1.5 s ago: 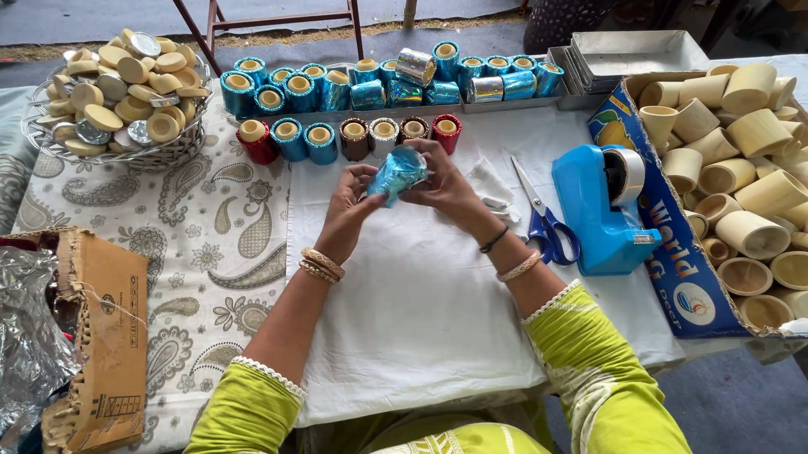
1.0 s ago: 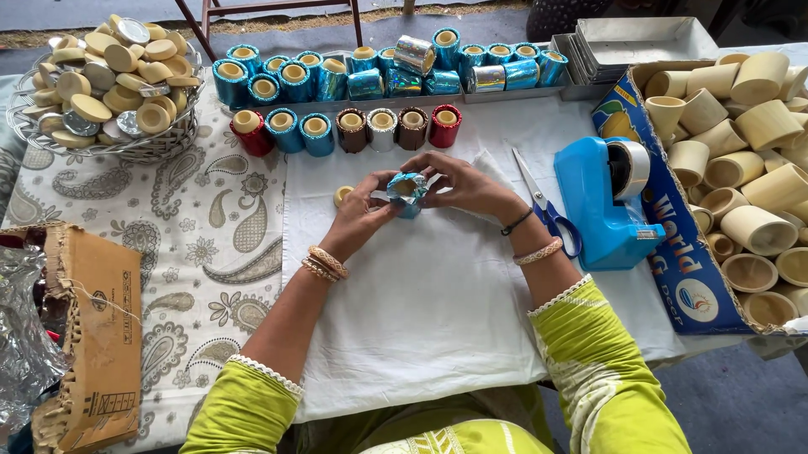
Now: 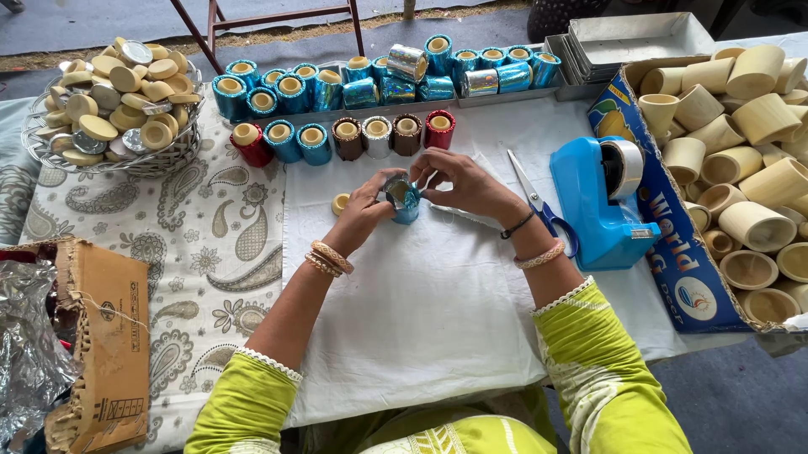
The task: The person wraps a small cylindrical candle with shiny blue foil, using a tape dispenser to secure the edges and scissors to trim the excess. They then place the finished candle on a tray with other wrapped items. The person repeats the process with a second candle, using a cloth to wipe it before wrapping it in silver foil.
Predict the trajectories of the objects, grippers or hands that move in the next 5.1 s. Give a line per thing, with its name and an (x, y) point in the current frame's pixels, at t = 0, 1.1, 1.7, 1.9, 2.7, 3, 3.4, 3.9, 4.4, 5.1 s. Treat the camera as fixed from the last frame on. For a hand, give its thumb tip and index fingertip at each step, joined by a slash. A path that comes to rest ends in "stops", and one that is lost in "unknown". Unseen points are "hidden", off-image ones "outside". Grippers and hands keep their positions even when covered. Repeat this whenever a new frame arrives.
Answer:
left hand: (390, 206)/(403, 177) (406, 215)/(404, 179) (403, 207)/(408, 181) (408, 199)/(407, 184) (412, 200)/(403, 184) (410, 197)/(404, 184) (406, 192)/(405, 185) (400, 215)/(403, 204) (403, 221)/(402, 209) (406, 220)/(404, 209)
right hand: (420, 197)/(414, 178) (413, 201)/(410, 192) (406, 206)/(414, 189) (407, 201)/(409, 178) (422, 215)/(412, 202) (419, 218)/(412, 208) (413, 222)/(412, 207) (424, 204)/(413, 205) (418, 217)/(411, 209) (422, 205)/(414, 198)

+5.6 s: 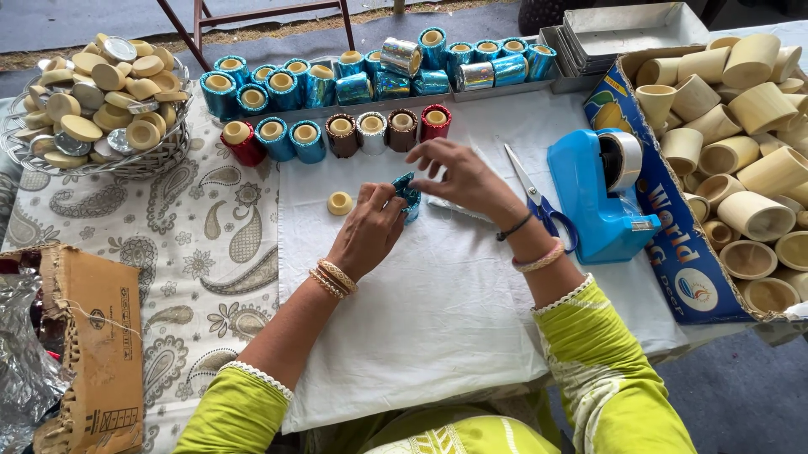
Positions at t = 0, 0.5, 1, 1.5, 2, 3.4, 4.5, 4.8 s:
right hand: (410, 185)/(408, 164) (454, 150)/(451, 142) (643, 207)/(649, 209) (632, 203)/(638, 203) (639, 221)/(669, 209) (420, 218)/(422, 204) (408, 207)/(409, 200) (407, 211)/(405, 204)

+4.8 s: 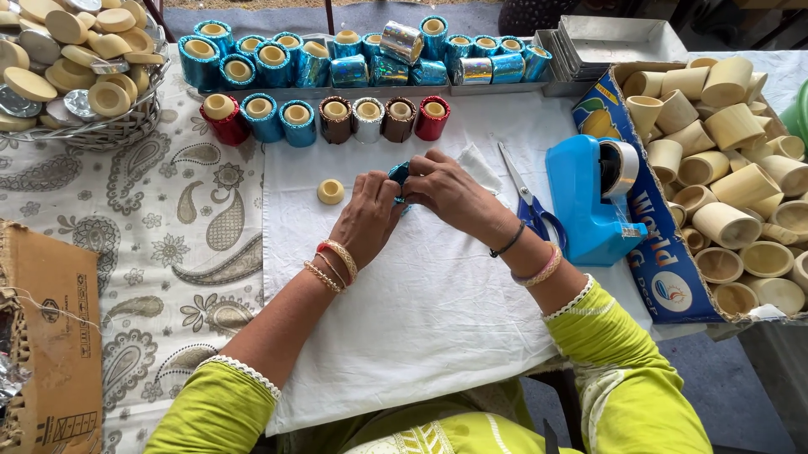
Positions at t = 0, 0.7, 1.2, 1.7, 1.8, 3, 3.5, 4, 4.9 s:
blue-handled scissors: (529, 199) (529, 199) (529, 199) (529, 199) (529, 199) (538, 212) (473, 220) (462, 218) (480, 208)
left hand: (402, 205)/(394, 192) (400, 208)/(406, 185) (398, 206)/(401, 189) (399, 205)/(403, 191) (399, 204)/(402, 191) (383, 189)/(381, 185) (389, 191)/(388, 186) stops
right hand: (404, 203)/(402, 196) (420, 187)/(426, 182) (413, 205)/(423, 199) (413, 206)/(421, 202) (414, 204)/(421, 199) (545, 250)/(557, 211) (466, 268)/(493, 201) (453, 259)/(474, 198) (468, 239)/(491, 202)

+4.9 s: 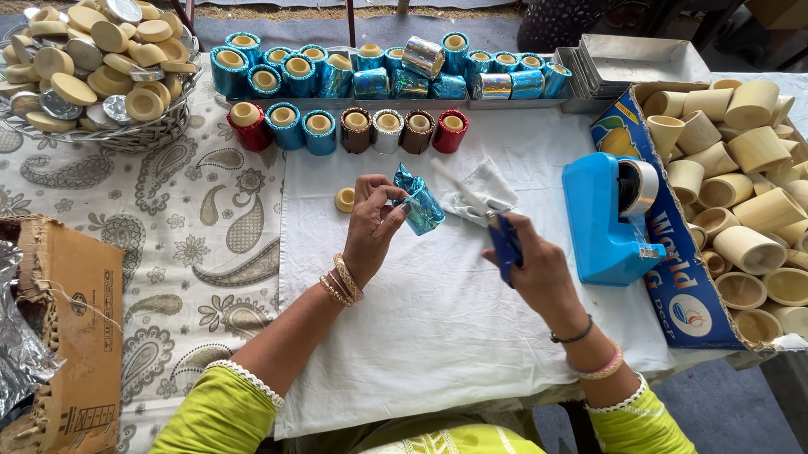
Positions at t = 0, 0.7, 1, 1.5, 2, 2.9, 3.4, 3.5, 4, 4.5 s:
blue foil-wrapped candle: (419, 203) (414, 208) (418, 203) (414, 210) (409, 214) (413, 221) (425, 214) (422, 215) (422, 219) (429, 216)
blue-handled scissors: (492, 222) (542, 220) (535, 220) (545, 231) stops
left hand: (406, 206)/(406, 200) (415, 228)/(412, 211) (425, 223)/(416, 214) (425, 229)/(411, 210) (399, 209)/(387, 189) (403, 207)/(404, 189) (419, 237)/(416, 219) (416, 234)/(413, 222) (407, 227)/(421, 221) (430, 240)/(421, 218)
right hand: (480, 252)/(504, 217) (545, 251)/(569, 224) (538, 256)/(561, 240) (522, 222)/(525, 203) (421, 207)/(412, 184) (438, 226)/(425, 215) (441, 224)/(430, 206) (443, 223)/(433, 212) (441, 231)/(433, 222) (448, 223)/(446, 207)

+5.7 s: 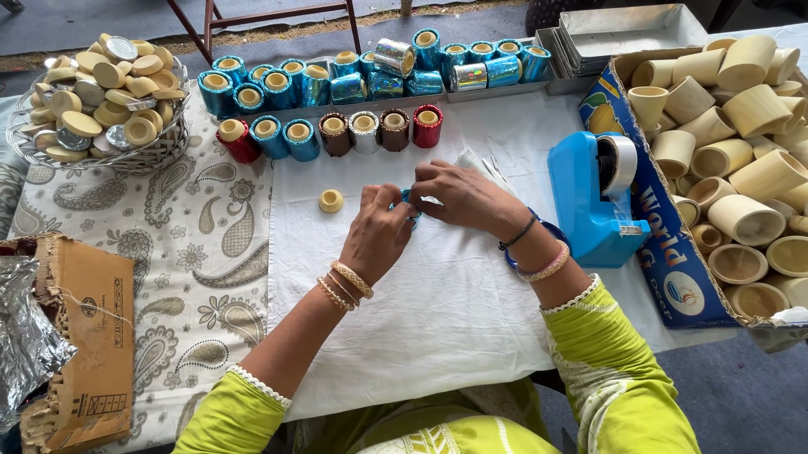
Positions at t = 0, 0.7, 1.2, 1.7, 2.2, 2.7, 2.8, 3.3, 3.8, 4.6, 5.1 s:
left hand: (412, 222)/(409, 211) (397, 217)/(397, 209) (394, 220)/(400, 212) (399, 225)/(400, 208) (409, 209)/(407, 201) (407, 202)/(401, 203) (400, 196)/(396, 194) (412, 222)/(401, 207) (410, 222)/(404, 209) (395, 195)/(398, 184) (394, 195)/(392, 181)
right hand: (416, 211)/(421, 204) (421, 213)/(413, 196) (423, 218)/(416, 204) (419, 219)/(410, 204) (421, 219)/(414, 208) (421, 218)/(411, 207) (421, 219)/(411, 209) (424, 214)/(416, 195) (419, 222)/(413, 206) (410, 186)/(403, 176) (409, 189)/(406, 183)

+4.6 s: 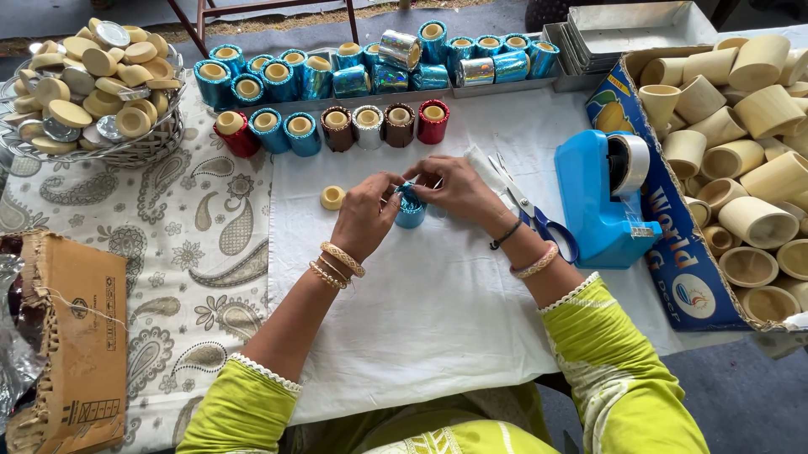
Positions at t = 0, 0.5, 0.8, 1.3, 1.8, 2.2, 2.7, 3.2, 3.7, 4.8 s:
blue foil-wrapped candle: (409, 207) (407, 207) (406, 200) (406, 202) (402, 214) (396, 216) (396, 217) (395, 216) (399, 217) (401, 220)
left hand: (397, 195)/(400, 183) (396, 194)/(395, 180) (402, 207)/(403, 198) (407, 210)/(402, 198) (398, 197)/(397, 185) (393, 201)/(390, 188) (393, 202)/(390, 189) (392, 202)/(390, 187) (396, 204)/(393, 190) (400, 207)/(394, 192)
right hand: (413, 186)/(406, 175) (411, 189)/(408, 182) (420, 173)/(407, 177) (414, 175)/(406, 176) (411, 185)/(409, 189) (405, 193)/(400, 195) (403, 196)/(405, 195) (402, 200)/(403, 182) (405, 201)/(404, 186) (411, 200)/(415, 193)

